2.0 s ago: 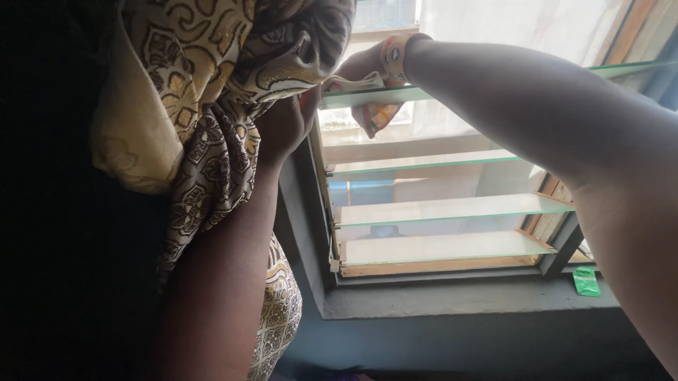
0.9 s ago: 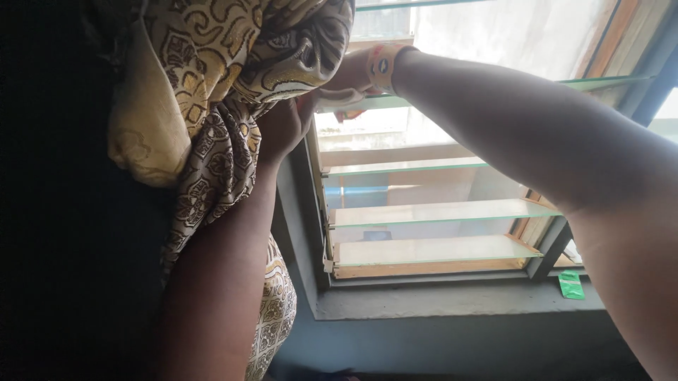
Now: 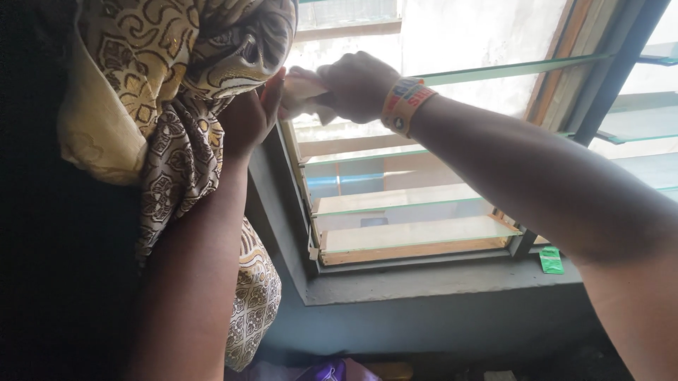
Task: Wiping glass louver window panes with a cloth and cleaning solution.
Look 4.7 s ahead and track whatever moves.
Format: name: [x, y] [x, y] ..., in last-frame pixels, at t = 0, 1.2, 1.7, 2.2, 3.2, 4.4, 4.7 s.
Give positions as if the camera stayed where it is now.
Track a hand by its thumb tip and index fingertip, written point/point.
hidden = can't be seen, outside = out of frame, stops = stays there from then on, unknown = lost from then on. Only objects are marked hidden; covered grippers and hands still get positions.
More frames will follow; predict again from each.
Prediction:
white cloth with pink trim: [304, 95] outside outside outside outside outside outside
right hand: [314, 101]/[327, 95] outside outside outside outside outside outside

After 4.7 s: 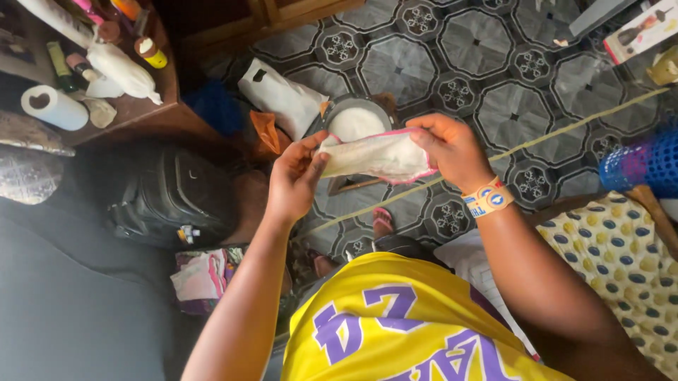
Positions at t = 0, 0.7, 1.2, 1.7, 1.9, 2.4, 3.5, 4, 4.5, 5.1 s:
white cloth with pink trim: [376, 157] [398, 133] [397, 135] [409, 181] [393, 176] [363, 186] [408, 153] [413, 170] [412, 187] [405, 168]
left hand: [325, 156]/[325, 135] [371, 151]/[365, 146] [391, 155]/[375, 155] [385, 163]/[369, 162] [400, 182]/[381, 161] [315, 192]/[312, 176] [416, 195]/[404, 183] [414, 191]/[407, 186] [413, 185]/[407, 180] [406, 178]/[391, 167]
right hand: [415, 136]/[408, 129] [446, 110]/[444, 104] [419, 124]/[411, 112] [394, 168]/[399, 155] [399, 152]/[395, 146] [404, 167]/[403, 160] [440, 127]/[428, 120] [417, 157]/[411, 155] [410, 177]/[409, 170] [422, 150]/[413, 155]

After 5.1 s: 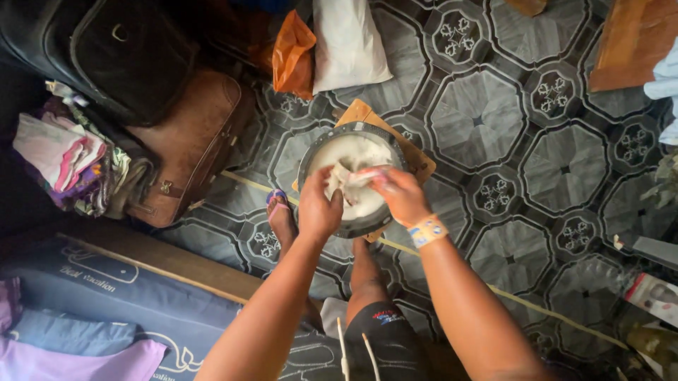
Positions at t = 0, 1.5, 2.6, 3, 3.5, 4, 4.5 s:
white cloth with pink trim: [346, 181] [367, 187] [352, 184] [354, 201] [347, 187] [353, 186] [380, 183]
left hand: [340, 192]/[333, 170] [361, 198]/[354, 183] [347, 177]/[355, 180] [349, 178]/[356, 181] [352, 173]/[358, 180] [356, 172]/[358, 154] [350, 208]/[350, 187]
right hand: [376, 176]/[363, 172] [385, 188]/[391, 184] [345, 183]/[347, 188] [351, 171]/[350, 185] [354, 168]/[355, 181] [366, 179]/[359, 170] [412, 160]/[405, 160]

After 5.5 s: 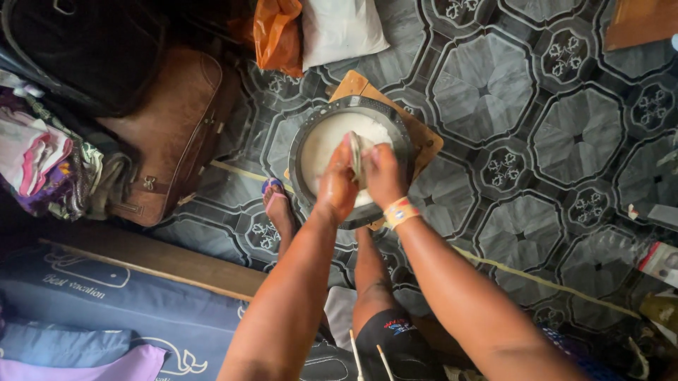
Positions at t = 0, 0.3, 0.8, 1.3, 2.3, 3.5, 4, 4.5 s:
white cloth with pink trim: [358, 159] [362, 168] [345, 159] [358, 189] [340, 172] [335, 172] [350, 161] [363, 179]
left hand: [343, 151]/[353, 140] [351, 161]/[358, 150] [349, 160]/[360, 161] [348, 155]/[357, 160] [347, 156]/[356, 159] [347, 173]/[353, 180] [338, 158]/[350, 156] [357, 154]/[367, 167]
right hand: [363, 156]/[366, 160] [346, 186]/[351, 182] [347, 158]/[350, 166] [351, 148]/[354, 161] [348, 148]/[354, 162] [353, 159]/[353, 158] [348, 177]/[349, 196] [365, 150]/[362, 147]

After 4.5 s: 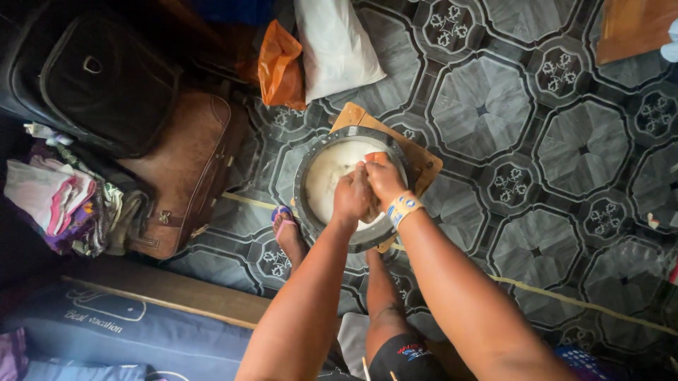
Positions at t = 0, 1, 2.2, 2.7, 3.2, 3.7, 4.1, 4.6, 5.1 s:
white cloth with pink trim: [368, 190] [352, 183] [356, 184] [352, 170] [345, 161] [343, 168] [346, 183] [355, 208] [346, 170]
left hand: [360, 166]/[371, 178] [343, 166]/[357, 170] [347, 170]/[357, 169] [350, 163]/[361, 173] [341, 161]/[361, 159] [348, 167]/[363, 169] [361, 186]/[354, 191] [335, 181]/[332, 170] [342, 166]/[363, 173]
right hand: [368, 162]/[366, 159] [349, 170]/[352, 162] [351, 195]/[353, 205] [360, 156]/[359, 156] [343, 173]/[341, 165] [352, 158]/[355, 162] [353, 170]/[348, 172] [352, 171]/[354, 157] [350, 160]/[351, 166]

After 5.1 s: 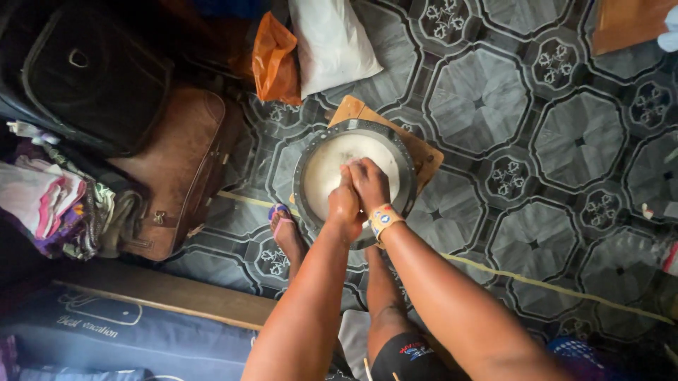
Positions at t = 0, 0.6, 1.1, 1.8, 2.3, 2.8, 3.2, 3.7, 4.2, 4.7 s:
white cloth with pink trim: [350, 174] [353, 174] [350, 162] [346, 188] [358, 189] [365, 183] [363, 180] [359, 173] [372, 179] [363, 183]
left hand: [346, 169]/[365, 177] [344, 167]/[352, 169] [343, 162]/[358, 169] [338, 169]/[345, 167] [353, 171]/[352, 155] [363, 187]/[356, 191] [356, 179]/[359, 189] [350, 165]/[361, 167] [367, 163]/[378, 179] [356, 169]/[366, 167]
right hand: [354, 164]/[354, 170] [348, 165]/[349, 173] [353, 174]/[351, 164] [350, 173]/[355, 176] [356, 181]/[357, 174] [373, 173]/[376, 168] [365, 170]/[372, 164] [350, 190]/[353, 193] [370, 155]/[370, 150] [342, 205]/[349, 213]

